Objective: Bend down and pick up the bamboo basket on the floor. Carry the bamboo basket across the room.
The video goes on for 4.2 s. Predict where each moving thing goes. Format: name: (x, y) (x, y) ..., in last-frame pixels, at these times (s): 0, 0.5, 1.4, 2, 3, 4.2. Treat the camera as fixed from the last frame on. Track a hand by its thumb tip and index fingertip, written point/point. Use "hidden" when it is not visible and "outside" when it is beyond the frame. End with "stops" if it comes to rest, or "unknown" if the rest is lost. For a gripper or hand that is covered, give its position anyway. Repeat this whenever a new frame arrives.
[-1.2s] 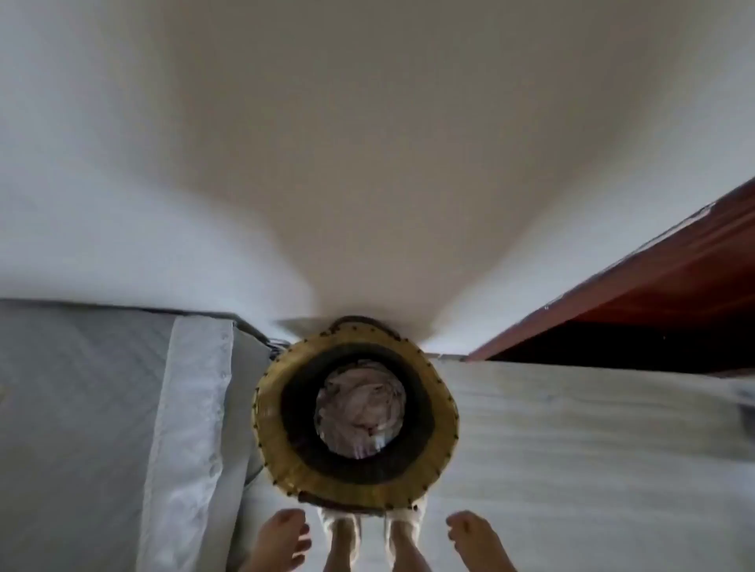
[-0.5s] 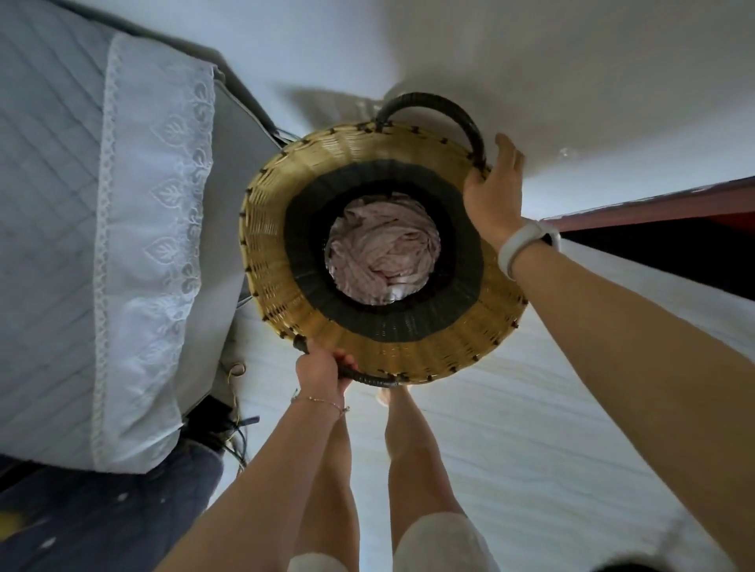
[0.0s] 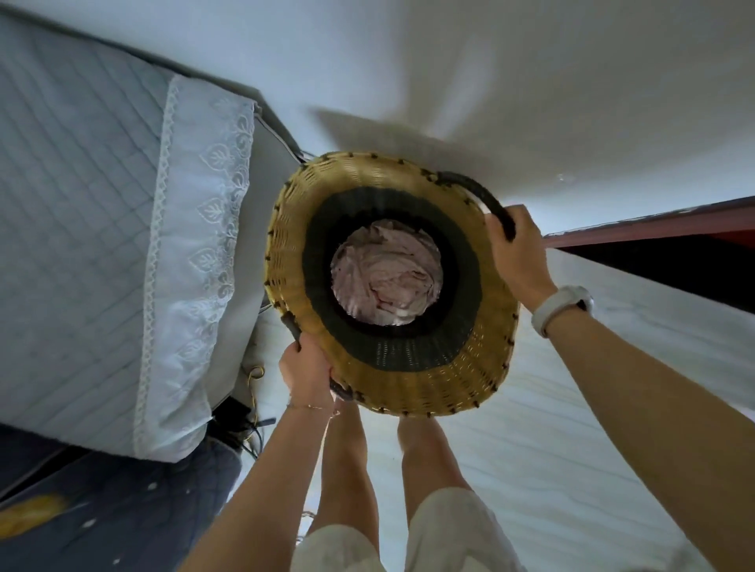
woven bamboo basket with pink cloth: (390, 283) (483, 394) outside outside outside outside
left hand: (308, 335)/(325, 341) (348, 279)/(345, 306) outside outside outside outside
right hand: (486, 212)/(489, 216) (620, 449)/(598, 435) outside outside outside outside

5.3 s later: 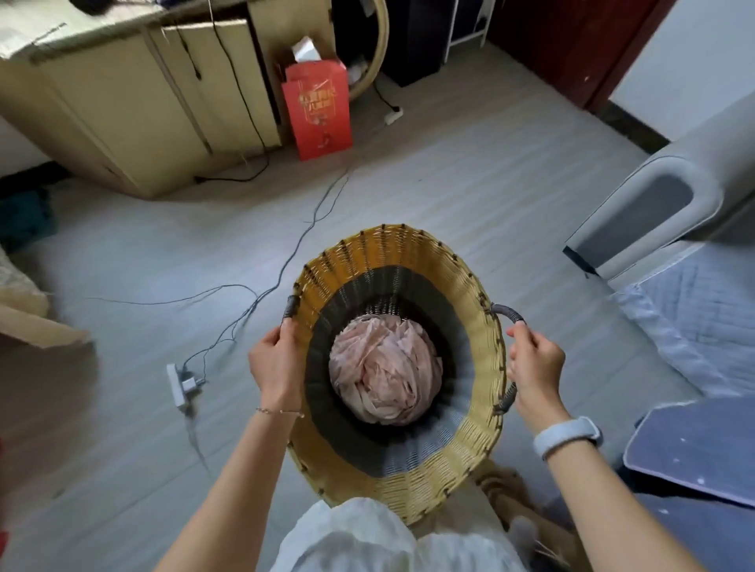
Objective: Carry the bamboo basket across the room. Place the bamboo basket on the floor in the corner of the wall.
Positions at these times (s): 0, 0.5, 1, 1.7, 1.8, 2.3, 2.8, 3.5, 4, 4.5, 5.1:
woven bamboo basket with pink cloth: (394, 372) (476, 189) (486, 84) (559, 3) outside outside outside (678, 46) (664, 64) (661, 71) (659, 74)
left hand: (293, 313)/(309, 325) (402, 139)/(410, 152) (433, 41)/(437, 51) outside outside outside outside (651, 28)/(647, 37) (660, 46)/(664, 40) (630, 53)/(622, 56) (636, 46)/(631, 50)
right hand: (516, 320)/(505, 332) (566, 154)/(556, 165) (564, 61)/(552, 84) outside/(612, 15) outside/(622, 10) outside outside (716, 59)/(708, 64) (687, 83)/(689, 95) (708, 81)/(704, 90) (694, 100)/(695, 110)

